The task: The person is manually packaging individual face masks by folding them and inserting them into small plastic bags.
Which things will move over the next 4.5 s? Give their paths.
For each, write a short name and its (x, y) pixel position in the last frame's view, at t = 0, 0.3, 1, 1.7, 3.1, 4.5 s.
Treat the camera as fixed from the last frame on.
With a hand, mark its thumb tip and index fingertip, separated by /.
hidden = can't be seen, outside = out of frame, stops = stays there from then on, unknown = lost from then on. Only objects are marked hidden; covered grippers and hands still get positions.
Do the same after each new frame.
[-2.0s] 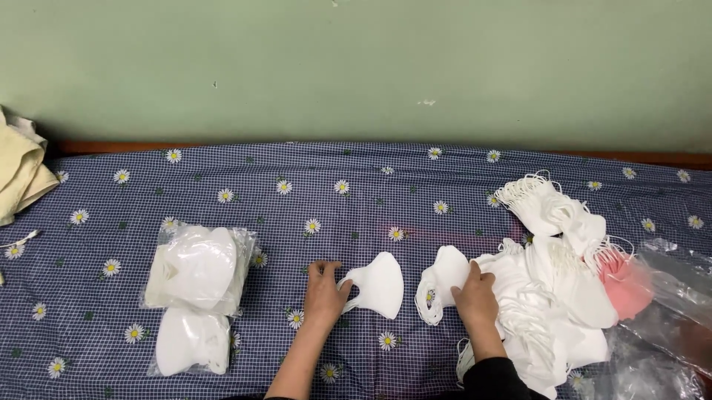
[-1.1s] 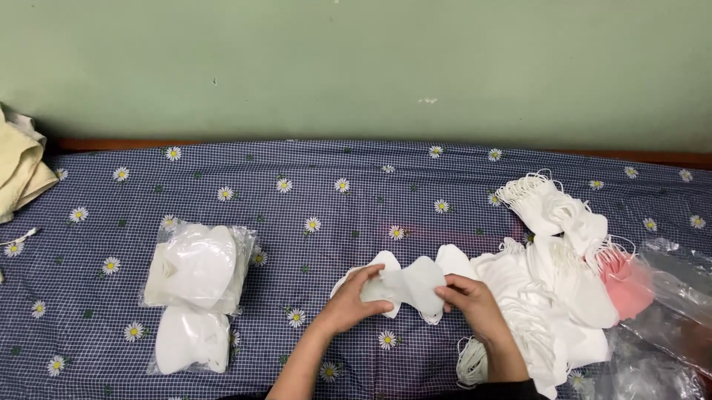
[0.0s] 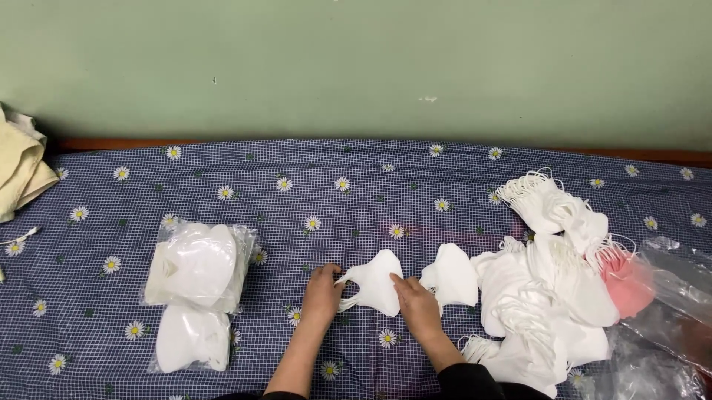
white face mask: (452, 274) (452, 274) (452, 274) (447, 272) (388, 280) (383, 280)
left hand: (339, 287)/(337, 272) (336, 290)/(333, 275) (350, 285)/(339, 267) (354, 286)/(343, 267) (351, 284)/(347, 289) (345, 280)/(336, 269)
right hand: (397, 289)/(393, 274) (395, 289)/(393, 275) (455, 288)/(474, 261) (454, 288)/(468, 260) (406, 286)/(409, 271) (451, 291)/(471, 261)

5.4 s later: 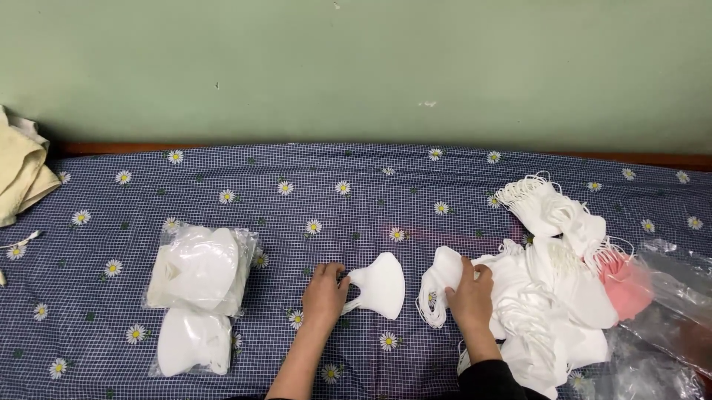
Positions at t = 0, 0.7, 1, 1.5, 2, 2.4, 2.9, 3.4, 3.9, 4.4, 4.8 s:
white face mask: (445, 273) (415, 283) (391, 276) (379, 283) stops
left hand: (345, 280)/(339, 270) (391, 301)/(381, 263) (353, 275)/(355, 274) (343, 288)/(337, 280) (340, 287)/(334, 276) (340, 288)/(335, 280) (353, 279)/(341, 260) (354, 279)/(345, 261) stops
right hand: (450, 291)/(465, 259) (443, 286)/(439, 270) (414, 282)/(420, 254) (400, 290)/(399, 272) (400, 289)/(396, 278) (399, 290)/(396, 277) (451, 288)/(469, 256) (450, 288)/(465, 259) (458, 280)/(459, 265) (458, 281)/(456, 260) (455, 282)/(457, 257)

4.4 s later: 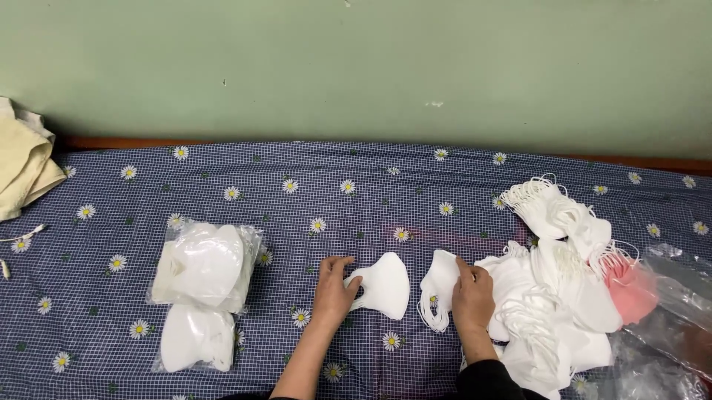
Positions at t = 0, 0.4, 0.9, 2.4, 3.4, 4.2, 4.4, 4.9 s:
white face mask: (443, 278) (442, 277) (444, 275) (383, 284) stops
left hand: (358, 280)/(351, 260) (359, 280)/(350, 260) (360, 282)/(352, 262) (344, 292)/(341, 292) (343, 294)/(334, 277) (356, 277)/(348, 258) (358, 280)/(350, 262) (361, 281)/(353, 261)
right hand: (461, 282)/(459, 260) (458, 283)/(461, 258) (459, 283)/(465, 255) (405, 292)/(406, 259) (407, 288)/(409, 266) (457, 287)/(468, 264) (457, 289)/(466, 269) (461, 287)/(463, 283)

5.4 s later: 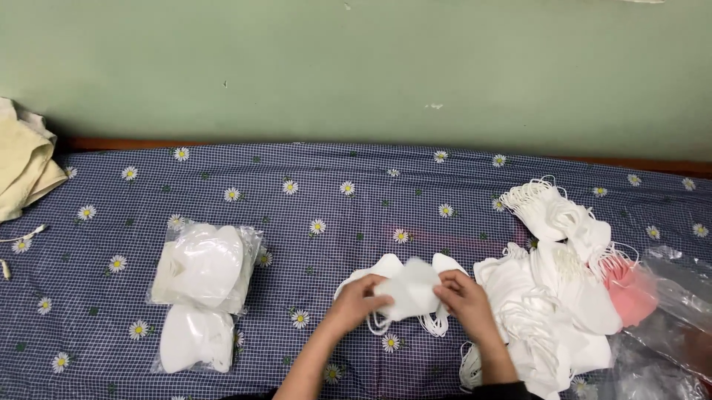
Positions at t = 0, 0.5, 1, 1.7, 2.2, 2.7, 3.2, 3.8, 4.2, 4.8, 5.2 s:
white face mask: (411, 289) (383, 288) (382, 287) (386, 287) (386, 287) (386, 287) hidden hidden hidden hidden hidden
white face mask: hidden (447, 285) (447, 285) (447, 285) (447, 285) (433, 307) (384, 285) stops
left hand: (387, 298)/(388, 283) (350, 288)/(348, 281) (349, 295)/(342, 276) (358, 291)/(346, 268) (360, 288)/(352, 266) (407, 324)/(390, 260) (350, 285)/(350, 280) (340, 294)/(336, 272) (338, 290)/(339, 278) (353, 294)/(339, 271) (357, 286)/(345, 264)
right hand: (438, 289)/(434, 282) (402, 297)/(401, 273) (399, 298)/(401, 275) (456, 291)/(469, 265) (456, 292)/(466, 269) (457, 301)/(448, 289) (406, 291)/(410, 263) (399, 294)/(397, 276) (398, 293)/(394, 276) (451, 287)/(461, 263) (448, 291)/(464, 265)

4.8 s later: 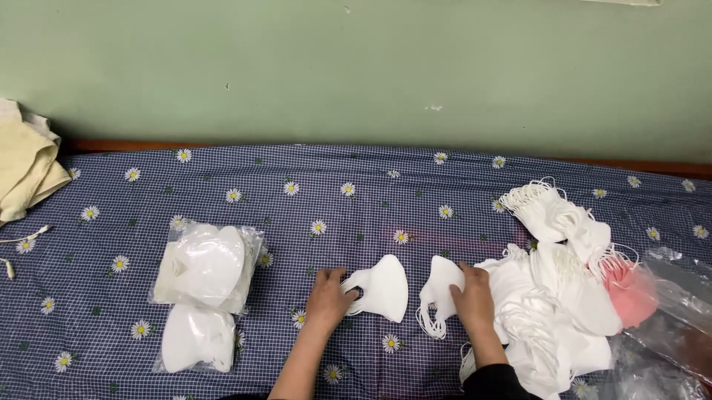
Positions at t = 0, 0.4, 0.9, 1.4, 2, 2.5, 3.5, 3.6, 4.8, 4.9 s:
white face mask: (444, 284) (444, 284) (436, 293) (414, 289) (383, 287) (383, 288) (385, 283) (385, 283) (385, 283) hidden
white face mask: hidden hidden hidden hidden (447, 286) (447, 286) (447, 286) (440, 285) (416, 288) (402, 285)
left hand: (355, 294)/(341, 271) (359, 286)/(347, 264) (371, 285)/(365, 262) (371, 282)/(375, 275) (348, 292)/(347, 278) (342, 292)/(340, 277) (363, 287)/(352, 264) (363, 287)/(353, 264) (377, 296)/(381, 292) (360, 283)/(364, 279)
right hand: (453, 288)/(463, 263) (450, 291)/(466, 265) (456, 291)/(453, 282) (438, 292)/(432, 278) (402, 294)/(398, 279) (403, 295)/(398, 279) (456, 292)/(462, 269) (455, 292)/(460, 270) (438, 292)/(438, 272) (427, 290)/(430, 263)

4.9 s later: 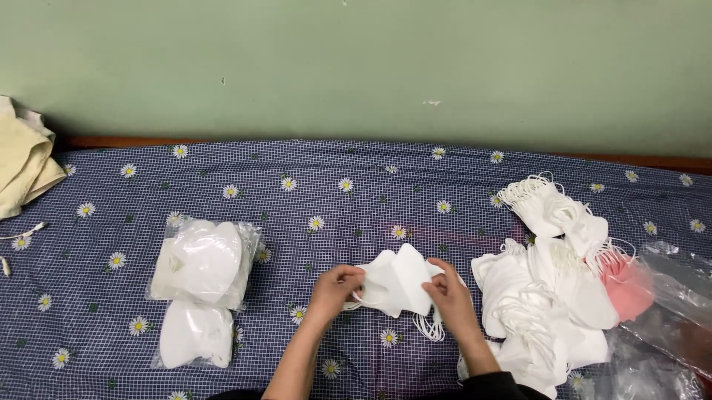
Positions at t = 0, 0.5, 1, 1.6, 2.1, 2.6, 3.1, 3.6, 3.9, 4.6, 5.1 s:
white face mask: (402, 280) (382, 283) (382, 283) (385, 281) (385, 281) (385, 281) hidden hidden hidden hidden hidden
white face mask: hidden (447, 287) (447, 287) (447, 287) (440, 289) (421, 303) (386, 283) (382, 284) (380, 284) (386, 284) (386, 284)
left hand: (359, 279)/(363, 275) (348, 288)/(347, 274) (341, 288)/(339, 273) (366, 290)/(354, 263) (367, 284)/(356, 258) (408, 324)/(401, 282) (351, 284)/(349, 274) (343, 291)/(342, 270) (341, 289)/(341, 275) (355, 279)/(349, 260) (357, 277)/(352, 260)
right hand: (426, 286)/(430, 259) (400, 291)/(399, 273) (400, 292)/(395, 275) (454, 295)/(464, 269) (458, 293)/(461, 276) (445, 300)/(439, 285) (407, 290)/(405, 275) (402, 292)/(401, 275) (400, 293)/(399, 276) (458, 290)/(466, 270) (455, 290)/(458, 270)

